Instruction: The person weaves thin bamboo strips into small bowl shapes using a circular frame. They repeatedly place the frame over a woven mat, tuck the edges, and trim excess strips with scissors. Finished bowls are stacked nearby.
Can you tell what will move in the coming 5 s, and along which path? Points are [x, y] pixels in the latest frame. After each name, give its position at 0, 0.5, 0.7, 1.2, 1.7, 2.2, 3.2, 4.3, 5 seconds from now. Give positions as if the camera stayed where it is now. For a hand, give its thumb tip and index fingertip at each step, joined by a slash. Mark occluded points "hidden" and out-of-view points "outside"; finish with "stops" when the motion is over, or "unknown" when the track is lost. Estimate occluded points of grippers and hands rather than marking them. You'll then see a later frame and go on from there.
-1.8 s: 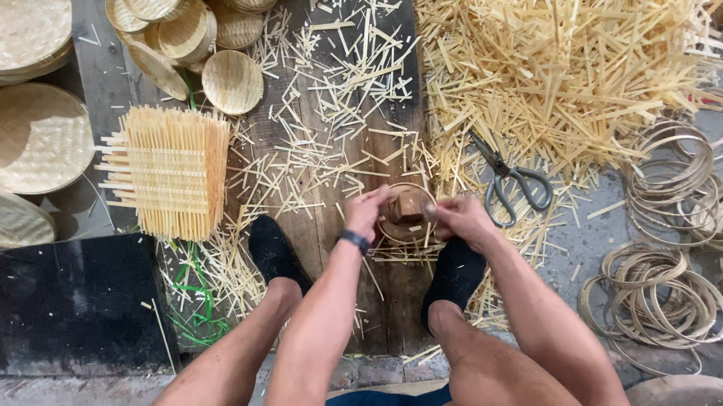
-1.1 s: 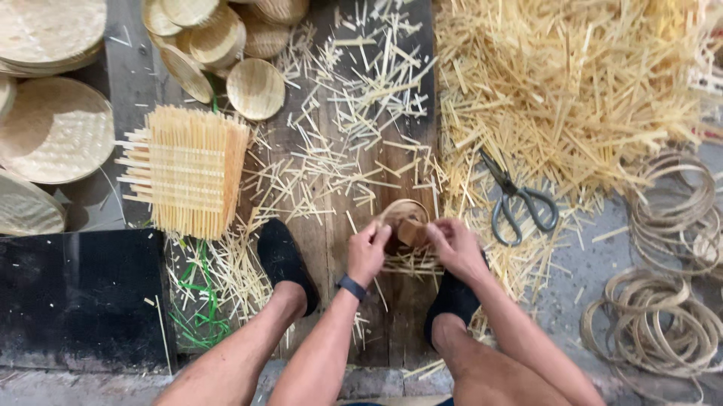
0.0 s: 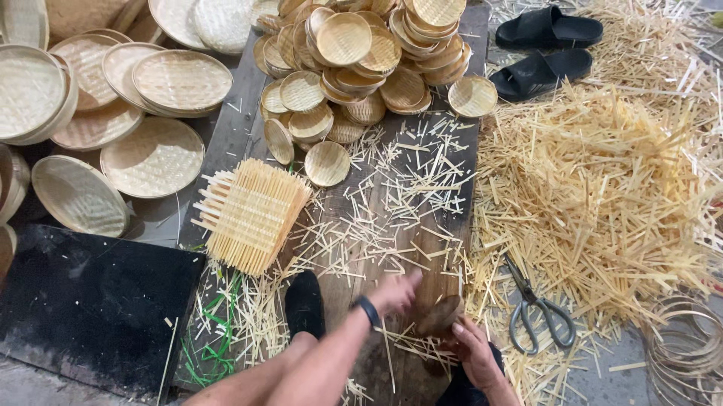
round wooden mold with knob: [438, 316] [427, 295] [426, 293] [422, 289] hidden hidden hidden hidden hidden
woven bamboo mat formed into a bowl: [253, 214] [253, 214] [258, 208] [225, 179] [431, 300] [425, 296] [443, 274] [449, 271] [434, 271]
thin bamboo ring: hidden hidden hidden hidden hidden hidden hidden [676, 374] [600, 298]
left hand: [421, 271]/[415, 295] [351, 249]/[335, 229] [281, 234]/[272, 223] [216, 207]/[215, 197] [413, 351]/[427, 336] [391, 294]/[389, 286] [424, 307]/[443, 278] [434, 307]/[445, 276] [518, 285]/[536, 284]
right hand: [459, 324]/[443, 321] [444, 312]/[438, 312] [449, 318]/[443, 323] [456, 314]/[447, 319] [457, 320]/[460, 311] [448, 312]/[454, 305] [480, 298]/[486, 293] [620, 346]/[644, 359] [661, 359]/[627, 347]

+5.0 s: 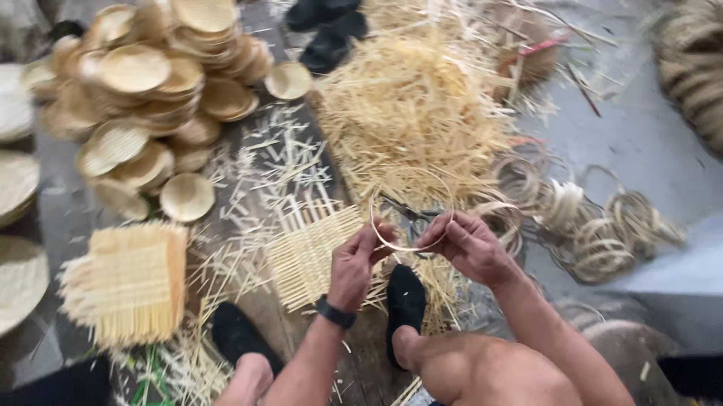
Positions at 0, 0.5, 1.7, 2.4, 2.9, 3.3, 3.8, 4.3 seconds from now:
thin bamboo ring: [411, 210] [317, 253] [292, 280] [306, 277] [308, 272] [309, 271] [317, 272] [318, 275]
left hand: [364, 236]/[378, 227] [348, 279]/[339, 276] [263, 253]/[298, 277] [275, 249]/[275, 268] [278, 253]/[278, 269] [279, 265]/[277, 268] [293, 275]/[289, 274] [293, 279]/[291, 278]
right hand: [454, 226]/[437, 232] [332, 255]/[336, 248] [293, 281]/[300, 268] [312, 232]/[332, 254] [324, 231]/[344, 248] [329, 255]/[332, 248] [334, 256]/[337, 249] [336, 261]/[338, 255]

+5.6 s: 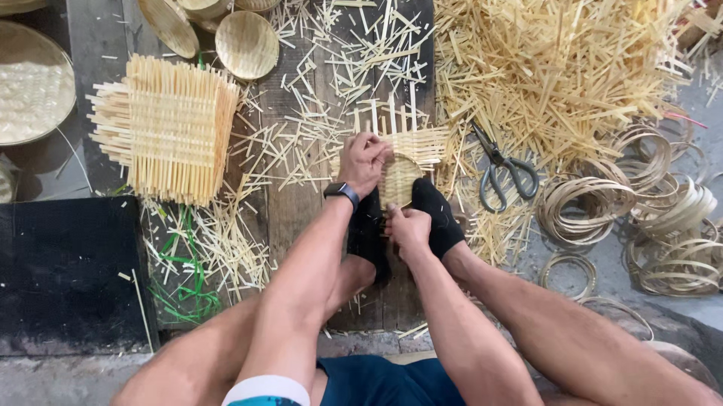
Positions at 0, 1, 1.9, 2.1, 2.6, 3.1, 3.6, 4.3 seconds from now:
round wooden mold with knob: hidden hidden hidden hidden [402, 169] [384, 174] [395, 173] [400, 176]
woven bamboo mat formed into a bowl: [399, 171] [391, 174] [383, 187] [382, 190] [397, 165] [382, 175] [394, 175] [405, 182]
thin bamboo ring: [399, 184] [391, 178] [383, 191] [382, 194] [400, 169] [383, 177] [394, 174] [401, 179]
large gray-handled scissors: [498, 162] [498, 162] [498, 162] [498, 162] [498, 162] [481, 171] [483, 188] [451, 183]
left hand: [390, 151]/[391, 146] [382, 145]/[378, 150] [355, 175]/[352, 186] [356, 172]/[345, 163] [391, 200]/[399, 192] [398, 184]/[387, 160] [403, 192]/[406, 163] [402, 193]/[404, 173]
right hand: [390, 204]/[388, 218] [400, 154]/[415, 168] [364, 153]/[372, 154] [372, 149]/[380, 150] [569, 170]/[575, 167] [483, 202]/[500, 182] [473, 218]/[483, 217] [468, 197]/[476, 185]

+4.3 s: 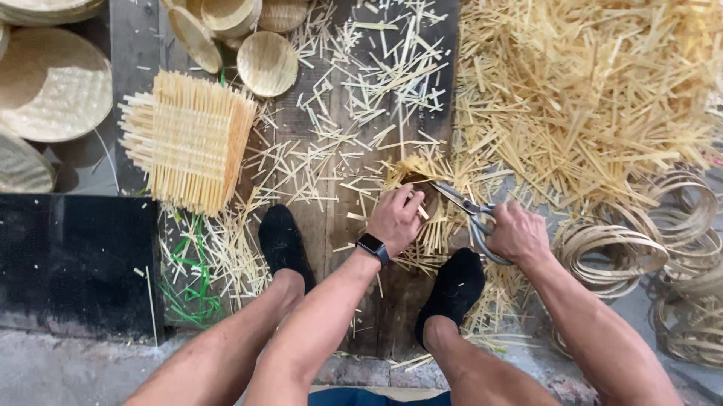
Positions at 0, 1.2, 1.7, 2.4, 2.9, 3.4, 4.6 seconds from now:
large gray-handled scissors: [470, 209] [468, 207] [478, 213] [479, 206] [472, 203] [471, 206] [522, 176]
bunch of bamboo offcuts: hidden hidden hidden [447, 205] [444, 206] [446, 205] [469, 161]
left hand: [415, 216]/[419, 195] [412, 213]/[408, 178] [397, 216]/[414, 198] [410, 218]/[413, 191] [418, 216]/[419, 191] [415, 221]/[417, 193] [420, 222]/[420, 189]
right hand: [487, 226]/[499, 214] [468, 218]/[493, 205] [488, 217]/[496, 206] [486, 225]/[500, 207] [492, 222]/[495, 206] [478, 219]/[495, 205] [504, 199]/[523, 201]

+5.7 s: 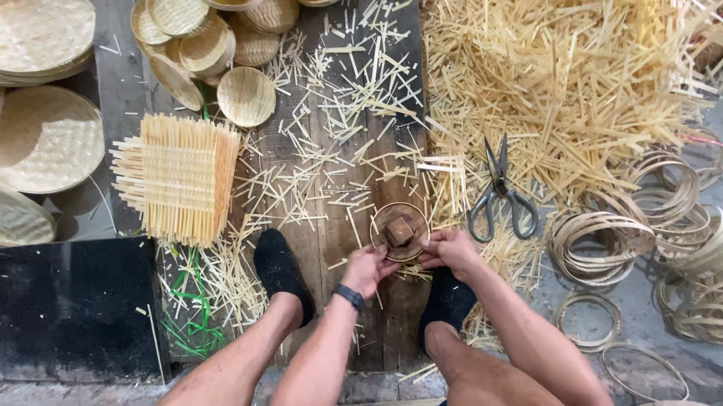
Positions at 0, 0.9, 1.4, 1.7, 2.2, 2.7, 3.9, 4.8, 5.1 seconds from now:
round wooden mold with knob: [400, 231] [414, 230] [424, 228] [407, 229] [393, 219] [392, 220] hidden hidden hidden
woven bamboo mat formed into a bowl: [400, 231] [400, 230] [293, 112] hidden hidden hidden hidden hidden hidden
thin bamboo ring: [400, 231] [400, 230] [293, 112] hidden hidden hidden hidden hidden hidden
flat woven bamboo mat: [179, 178] [179, 178] [179, 178] [179, 178] [179, 178] [117, 178] [390, 219] [387, 224] [383, 226]
flat woven bamboo mat: hidden hidden hidden hidden hidden hidden [393, 212] [180, 169] [187, 175]
left hand: [382, 248]/[388, 245] [396, 219]/[399, 215] [234, 122]/[273, 99] [343, 181]/[356, 195] [283, 184]/[255, 165] [135, 198]/[121, 186] [327, 227]/[323, 222] [211, 219]/[177, 215] [339, 227]/[290, 207]
right hand: [423, 240]/[424, 242] [403, 242]/[415, 238] [435, 236]/[424, 239] [422, 246]/[409, 226] [405, 235]/[403, 241] [430, 236]/[422, 240] [422, 227]/[431, 219] [421, 241]/[427, 237] [416, 233]/[448, 215]

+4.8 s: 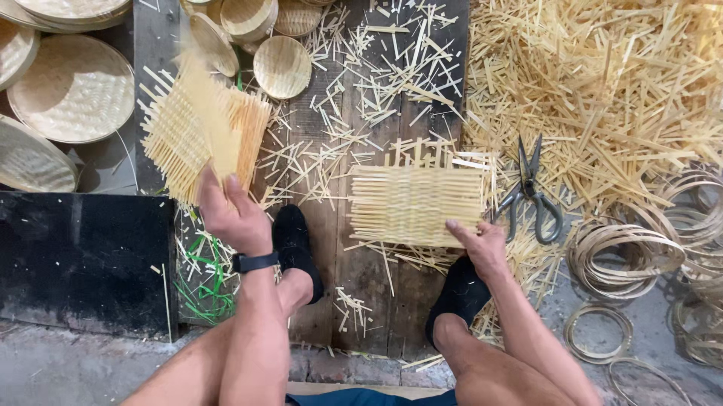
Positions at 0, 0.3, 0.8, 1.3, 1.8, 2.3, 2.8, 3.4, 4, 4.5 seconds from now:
flat woven bamboo mat: [416, 203] [411, 205] [414, 204] [418, 202] [424, 199] [433, 202] [445, 202] [464, 271] stops
thin bamboo ring: hidden hidden hidden hidden hidden [618, 333] [622, 330] [627, 265] [473, 315] [431, 283]
left hand: [241, 177]/[207, 170] [365, 201]/[316, 176] [384, 207]/[375, 195] [408, 234]/[423, 201] [403, 230]/[418, 208] [412, 240]/[426, 212] [427, 232]/[437, 198] [535, 233]/[550, 232] [423, 209]/[457, 236] [372, 170]/[382, 232]
right hand: [448, 224]/[453, 221] [443, 216]/[475, 201] [445, 213]/[457, 198] [443, 211]/[452, 197] [443, 210]/[450, 199] [584, 305]/[599, 308] [600, 334]/[605, 330] outside/[691, 318] [447, 274]/[455, 258] [400, 233]/[401, 224]

